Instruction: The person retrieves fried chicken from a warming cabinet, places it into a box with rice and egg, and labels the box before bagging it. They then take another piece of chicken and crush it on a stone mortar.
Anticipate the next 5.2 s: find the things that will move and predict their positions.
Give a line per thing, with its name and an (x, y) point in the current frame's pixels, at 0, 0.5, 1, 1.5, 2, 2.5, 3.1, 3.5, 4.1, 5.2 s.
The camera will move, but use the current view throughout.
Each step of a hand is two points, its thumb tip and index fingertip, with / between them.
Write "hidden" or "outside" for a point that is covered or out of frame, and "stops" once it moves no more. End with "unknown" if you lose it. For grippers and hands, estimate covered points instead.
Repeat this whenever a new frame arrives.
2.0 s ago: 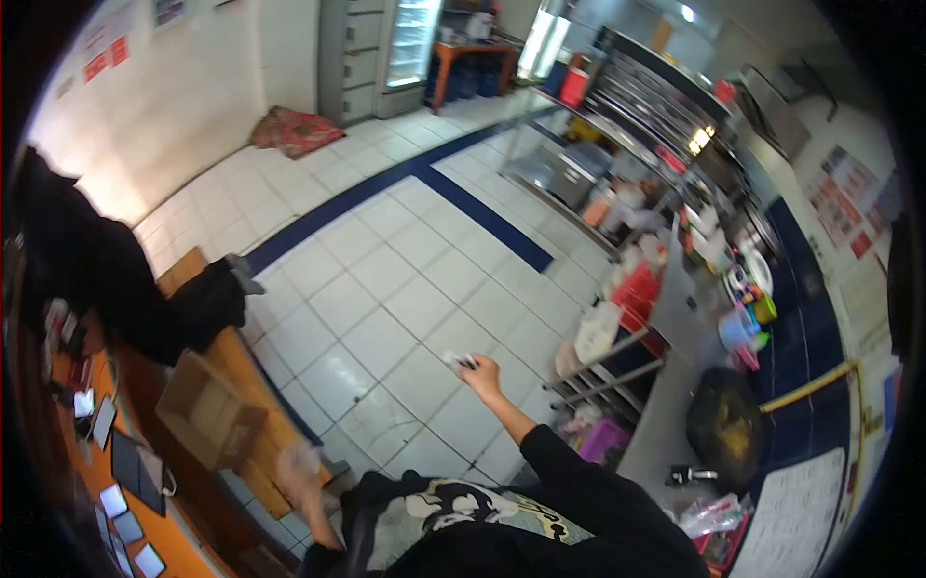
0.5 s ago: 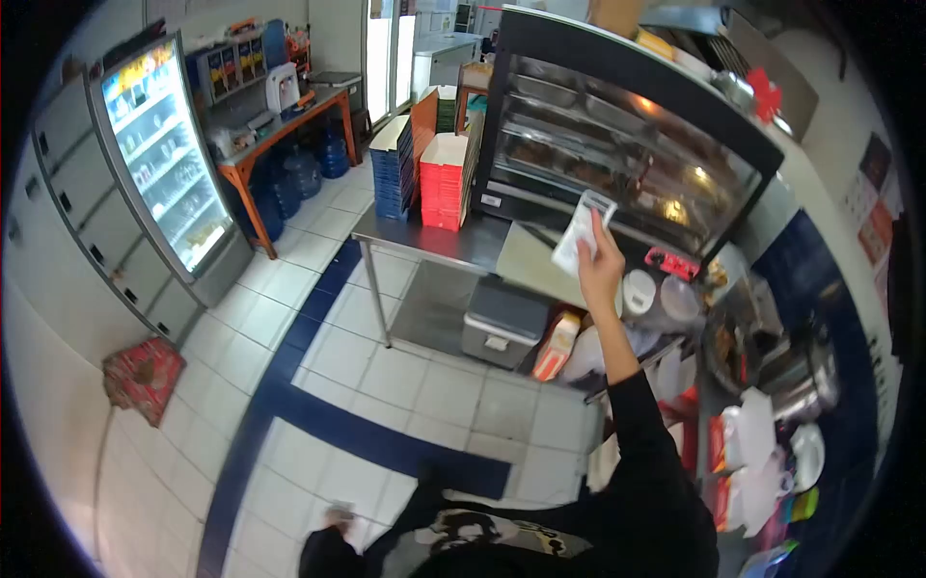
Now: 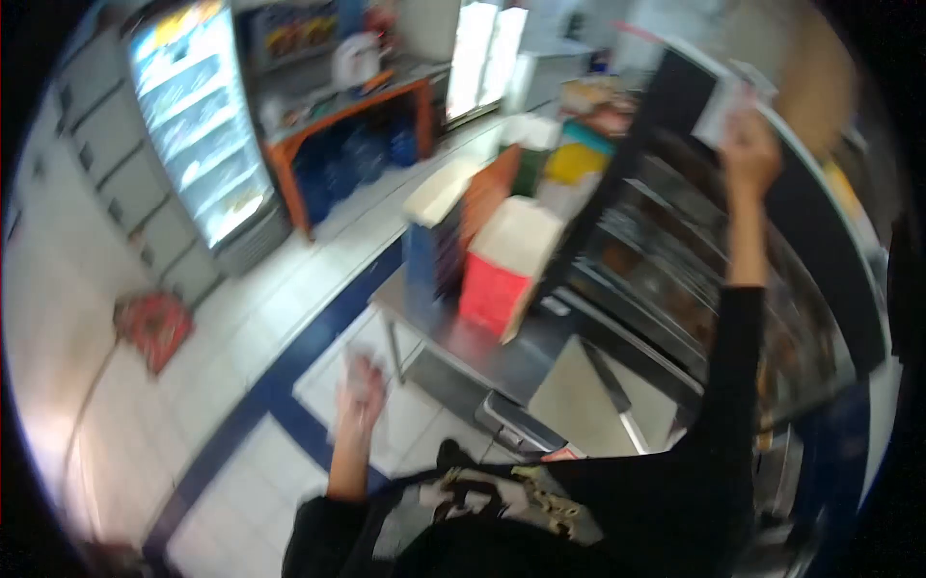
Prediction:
white order receipt: (728, 108) (729, 136) (740, 145) (714, 115) (715, 112) (720, 108) hidden hidden hidden hidden
white receipt with black footer: (359, 361) (396, 209) (403, 180) (479, 274) (502, 300) (488, 310) (474, 319) (477, 311) hidden (466, 459)
red takeaway box: (518, 240) (518, 240) (518, 240) (518, 240) (518, 240) (518, 240) (521, 244) (516, 244) (525, 343) (363, 539)
left hand: (348, 358)/(355, 353) (394, 190)/(406, 181) (398, 175)/(410, 164) (470, 250)/(462, 246) (498, 294)/(503, 284) (485, 299)/(497, 290) (473, 307)/(480, 301) (477, 295)/(481, 289) (430, 345)/(439, 342) (470, 462)/(478, 456)
right hand: (733, 118)/(740, 100) (739, 121)/(746, 104) (758, 131)/(762, 120) (733, 103)/(741, 92) (734, 103)/(741, 94) (732, 106)/(746, 93) (493, 278)/(498, 278) (496, 265)/(501, 267) (482, 404)/(488, 390) (376, 533)/(373, 536)

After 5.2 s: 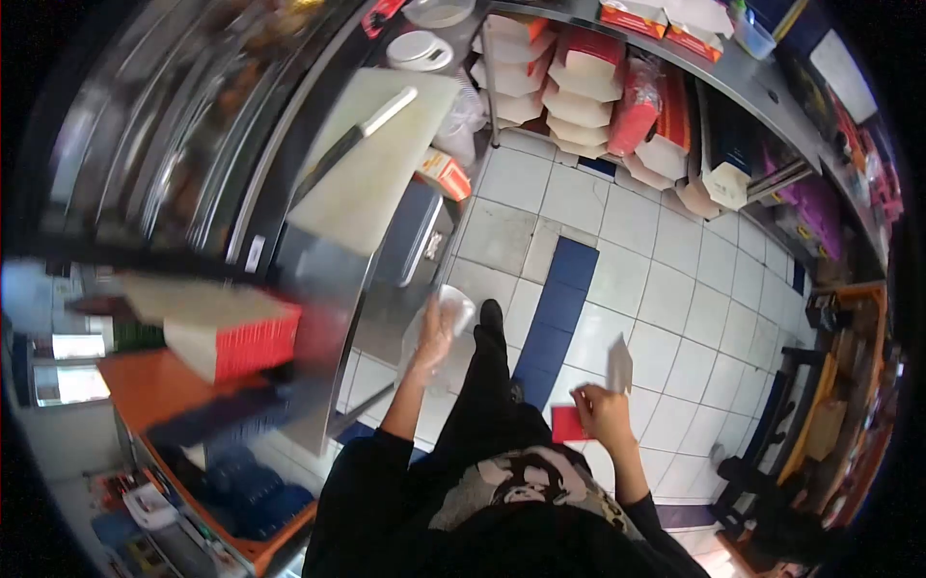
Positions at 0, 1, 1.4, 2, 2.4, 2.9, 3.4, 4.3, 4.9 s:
white receipt with black footer: (456, 308) (398, 184) (361, 271) (495, 206) (536, 242) (555, 260) (723, 208) (767, 101) (767, 103)
red takeaway box: (586, 409) (618, 267) (604, 275) (498, 214) (524, 249) (537, 269) (698, 196) (769, 77) (764, 82)
gray cooler lid: (407, 234) (393, 232) (358, 276) (317, 275) (317, 275) (317, 275) hidden hidden hidden
paper-wrapped rice portion: hidden hidden hidden hidden hidden hidden (425, 219) (765, 67) (745, 68)
left hand: (456, 304)/(450, 294) (395, 185)/(389, 181) (351, 270)/(342, 260) (483, 198)/(484, 195) (355, 220)/(345, 217) (357, 241)/(350, 241) (431, 215)/(416, 214) (767, 75)/(769, 64) (759, 86)/(762, 75)
right hand: (575, 394)/(580, 395) (620, 264)/(619, 266) (605, 273)/(605, 273) (499, 208)/(501, 203) (541, 241)/(541, 239) (553, 256)/(560, 260) (726, 207)/(731, 207) (767, 102)/(770, 92) (771, 104)/(768, 103)

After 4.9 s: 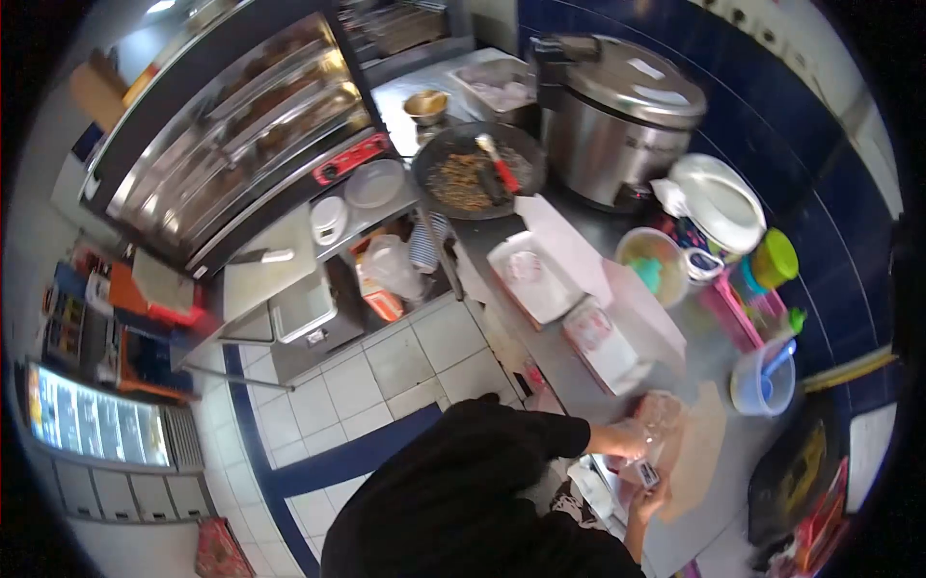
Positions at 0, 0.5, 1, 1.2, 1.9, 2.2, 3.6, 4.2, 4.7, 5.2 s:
white receipt with black footer: (647, 473) (587, 366) (416, 219) (429, 199) (433, 157) (428, 151) (406, 151) (393, 232) (414, 306) (522, 527)
sliding glass cabinet door: (289, 108) (289, 108) (282, 103) (238, 148) (188, 188) stops
fried chicken piece: hidden hidden hidden hidden hidden hidden (245, 142) (245, 120) (326, 134) (658, 427)
left hand: (652, 450)/(674, 441) (374, 106)/(348, 85) (318, 69)/(299, 51) (275, 92)/(255, 77) (309, 96)/(299, 92) (275, 102)/(263, 99) (252, 127)/(239, 134) (245, 118)/(237, 126) (303, 132)/(320, 124) (648, 444)/(665, 416)
right hand: (643, 479)/(654, 472) (581, 368)/(593, 358) (416, 219)/(418, 213) (430, 198)/(430, 191) (434, 155)/(435, 151) (430, 150)/(430, 145) (409, 148)/(408, 143) (394, 232)/(394, 225) (417, 311)/(422, 298) (519, 530)/(530, 524)

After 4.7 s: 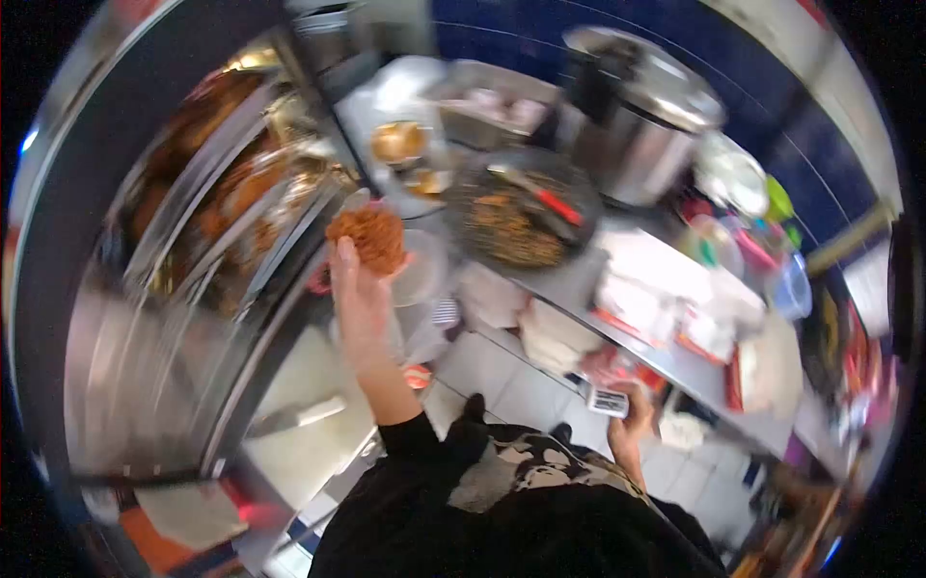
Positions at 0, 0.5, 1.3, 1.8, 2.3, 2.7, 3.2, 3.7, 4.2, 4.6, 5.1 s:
white receipt with black footer: (608, 402) (722, 487) (730, 410) (455, 391) (346, 393) (320, 462) (314, 483) (351, 537) outside outside outside
fried chicken piece: (369, 237) (767, 369) (753, 390) (753, 390) (753, 390) (753, 390) (753, 390) (753, 390) (753, 390) hidden hidden
left hand: (338, 249)/(346, 222) (766, 383)/(766, 359) (674, 335)/(694, 333) (347, 450)/(361, 384) (337, 539)/(324, 484) (360, 563)/(329, 524) (377, 572)/(335, 529) outside/(355, 564) outside outside outside
right hand: (614, 405)/(611, 391) (721, 491)/(726, 481) (729, 389)/(718, 385) (414, 390)/(411, 384) (330, 409)/(326, 408) (316, 495)/(310, 498) (304, 507)/(298, 498) (355, 562)/(350, 555) outside outside outside

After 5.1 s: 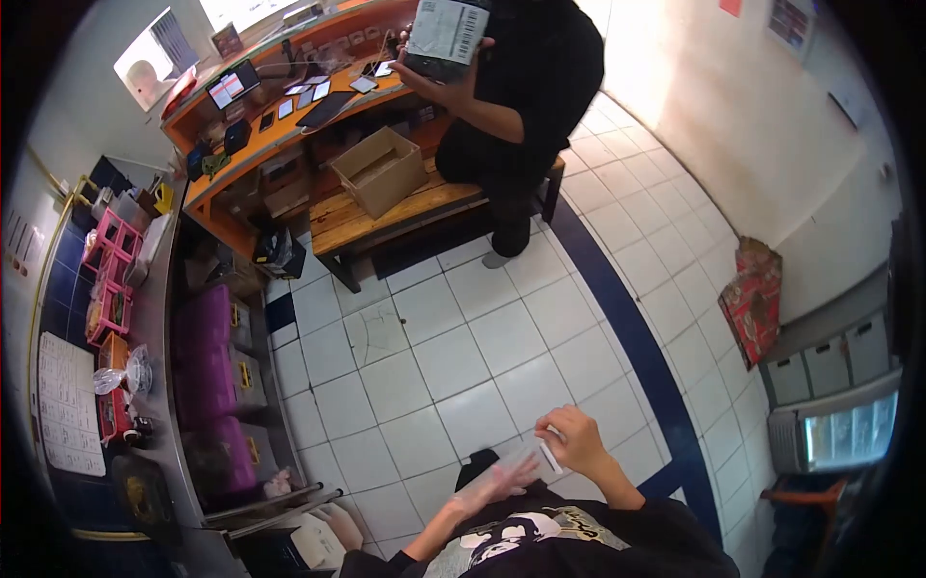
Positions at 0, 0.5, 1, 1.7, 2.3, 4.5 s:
white receipt with black footer: (550, 457) (536, 285) (502, 49) (552, 66) (572, 72) (589, 46)
left hand: (503, 470)/(534, 460) (410, 258)/(446, 246) (409, 260)/(432, 239) (401, 251)/(419, 222) (394, 234)/(415, 204) unknown
right hand: (542, 431)/(544, 429) (505, 269)/(506, 262) (479, 39)/(473, 9) (519, 25)/(515, 18) (542, 31)/(531, 23) outside

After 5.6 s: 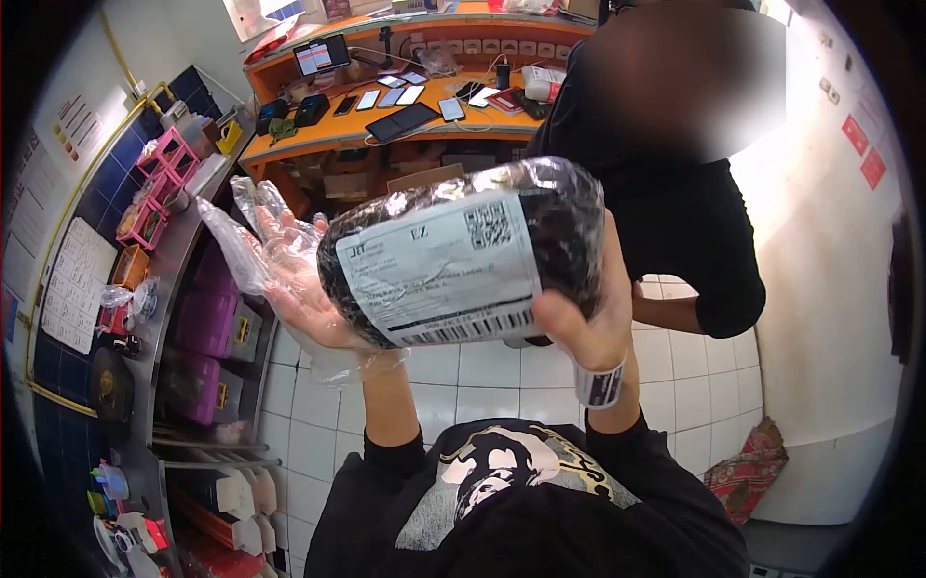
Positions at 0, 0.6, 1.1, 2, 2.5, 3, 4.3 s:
white receipt with black footer: (600, 384) (596, 392) (588, 362) (587, 352) (531, 449) (435, 519) outside
right hand: (537, 302)/(563, 194) (518, 381)/(558, 250) (547, 339)/(583, 284) (551, 318)/(581, 282) (478, 415)/(480, 400) (430, 473)/(432, 472) outside

